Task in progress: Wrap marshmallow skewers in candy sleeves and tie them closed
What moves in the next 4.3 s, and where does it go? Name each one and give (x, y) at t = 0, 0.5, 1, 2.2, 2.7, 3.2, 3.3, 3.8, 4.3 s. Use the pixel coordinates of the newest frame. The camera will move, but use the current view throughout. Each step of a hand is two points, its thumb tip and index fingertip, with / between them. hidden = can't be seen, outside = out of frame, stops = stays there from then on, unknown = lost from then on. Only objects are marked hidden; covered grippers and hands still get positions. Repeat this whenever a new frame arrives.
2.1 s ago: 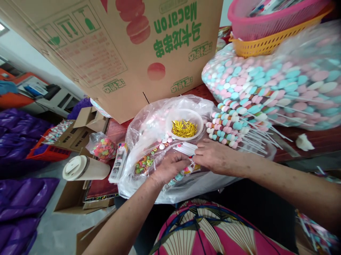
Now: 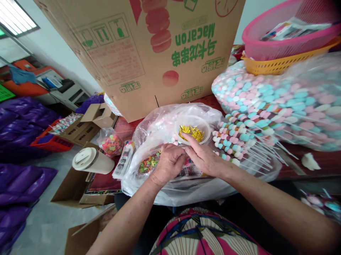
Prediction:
pastel marshmallow skewer: (182, 165) (179, 161) (180, 170) (174, 181) (173, 175) (171, 170) (175, 169) (181, 172) (183, 175)
clear printed candy sleeve: (182, 166) (179, 163) (180, 174) (173, 182) (172, 177) (171, 172) (174, 172) (181, 174) (182, 178)
gold twist tie: hidden hidden hidden hidden hidden hidden (192, 128) (186, 156) (186, 160)
left hand: (186, 157)/(185, 164) (180, 150)/(180, 156) (184, 162)/(189, 160) (189, 166)/(191, 171) (186, 175)/(189, 176) (177, 155)/(175, 157) (179, 154)/(177, 155) (187, 158)/(189, 156) (186, 162)/(186, 165)
right hand: (184, 149)/(178, 136) (187, 157)/(181, 155) (184, 156)/(185, 156) (192, 162)/(182, 158) (191, 167)/(193, 175) (192, 133)/(194, 135) (195, 134)/(196, 137) (186, 159)/(191, 163) (185, 162)/(187, 165)

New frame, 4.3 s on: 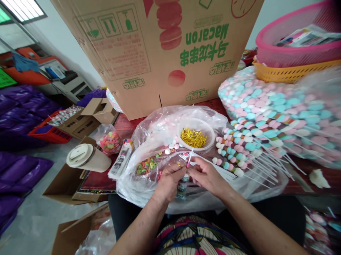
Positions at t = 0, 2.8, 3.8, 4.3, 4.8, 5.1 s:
clear printed candy sleeve: hidden (195, 173) (199, 169) (204, 171) (200, 168) (197, 165)
left hand: (188, 168)/(187, 171) (201, 173)/(195, 167) (197, 162)/(200, 162) (207, 172)/(203, 181) (202, 170)/(198, 176) (190, 164)/(191, 169)
right hand: (187, 169)/(188, 171) (282, 192)/(278, 188) (207, 161)/(203, 163) (213, 165)/(221, 177) (218, 160)/(223, 176) (248, 176)/(246, 176)

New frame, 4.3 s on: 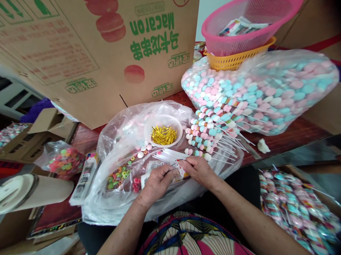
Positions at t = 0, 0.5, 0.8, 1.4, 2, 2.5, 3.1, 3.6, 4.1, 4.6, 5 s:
marshmallow skewer with green and white end: (198, 154) (198, 154) (199, 155) (195, 163) (192, 168) (187, 167) (178, 172) (175, 176) (174, 175) (168, 179) (166, 174)
clear printed candy sleeve: (173, 171) (169, 169) (165, 167) (165, 169) (169, 172) (172, 170) (174, 173) (173, 177) (173, 176) (168, 179) (165, 176)
left hand: (176, 172)/(174, 181) (171, 170)/(169, 178) (158, 169)/(162, 173) (159, 170)/(161, 176) (166, 170)/(163, 179) (178, 179)/(173, 164) (187, 183)/(186, 173) (179, 193)/(179, 178) (185, 189)/(188, 178) (172, 168)/(173, 178) (170, 167)/(172, 174)
right hand: (181, 162)/(190, 172) (183, 157)/(191, 170) (215, 162)/(214, 163) (225, 162)/(215, 159) (220, 168)/(211, 166) (207, 166)/(202, 167) (201, 162)/(199, 167) (196, 165)/(198, 171) (185, 168)/(178, 168) (179, 165)/(171, 158) (169, 169)/(172, 174)

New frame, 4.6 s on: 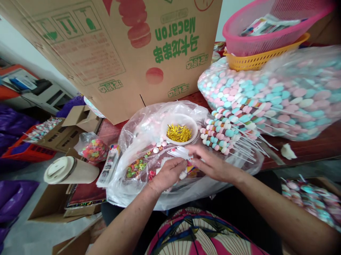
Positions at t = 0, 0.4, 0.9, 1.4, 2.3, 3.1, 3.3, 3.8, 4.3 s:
marshmallow skewer with green and white end: (184, 171) (182, 166) (178, 177) (170, 177) (157, 177) (169, 169) (168, 170) (169, 176) (169, 170)
clear printed candy sleeve: (184, 171) (181, 168) (178, 179) (170, 179) (157, 179) (169, 171) (168, 173) (168, 179) (169, 172)
gold twist tie: hidden hidden hidden hidden (182, 128) (171, 151) (166, 152) (166, 159) (172, 159)
left hand: (188, 161)/(189, 171) (186, 160)/(188, 167) (186, 168)/(186, 175) (185, 177)/(185, 180) (161, 162)/(162, 164) (175, 153)/(174, 156) (172, 153)/(172, 156) (173, 162)/(174, 167) (170, 159)/(173, 164)
right hand: (195, 159)/(187, 151) (186, 162)/(188, 167) (192, 153)/(192, 160) (192, 177)/(190, 182) (177, 129)/(179, 126) (173, 156)/(174, 158) (180, 153)/(183, 157) (171, 163)/(168, 143) (174, 162)/(171, 151)

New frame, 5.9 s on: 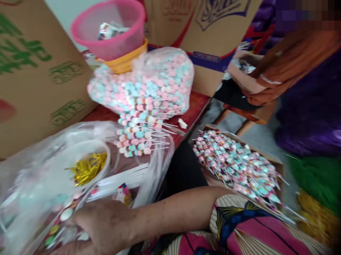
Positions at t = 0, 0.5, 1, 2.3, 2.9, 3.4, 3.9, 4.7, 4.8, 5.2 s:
marshmallow skewer with pink end: hidden hidden hidden hidden hidden hidden (110, 154) (114, 199) (114, 206) (105, 215)
clear printed candy sleeve: hidden hidden (116, 207) (97, 223) (105, 202) (62, 239) (66, 241) (87, 234) (99, 228) (97, 228)
right hand: outside (256, 159)/(256, 159) unknown

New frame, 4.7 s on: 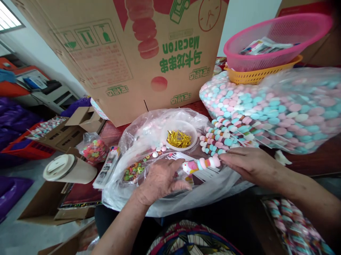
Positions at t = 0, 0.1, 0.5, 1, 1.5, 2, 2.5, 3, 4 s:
marshmallow skewer with pink end: (202, 166) (199, 170) (195, 170) (192, 179) (187, 176) (185, 179) (182, 179) (178, 196) (179, 181)
clear printed candy sleeve: (181, 170) (184, 174) (185, 173) (190, 179) (178, 177) (185, 179) (182, 179) (176, 198) (179, 181)
left hand: (192, 185)/(186, 165) (195, 188)/(187, 169) (203, 191)/(195, 174) (201, 196)/(197, 161) (176, 182)/(172, 179) (191, 191)/(186, 180) (192, 187)/(188, 173) (172, 245)/(189, 209) (186, 202)/(186, 177)

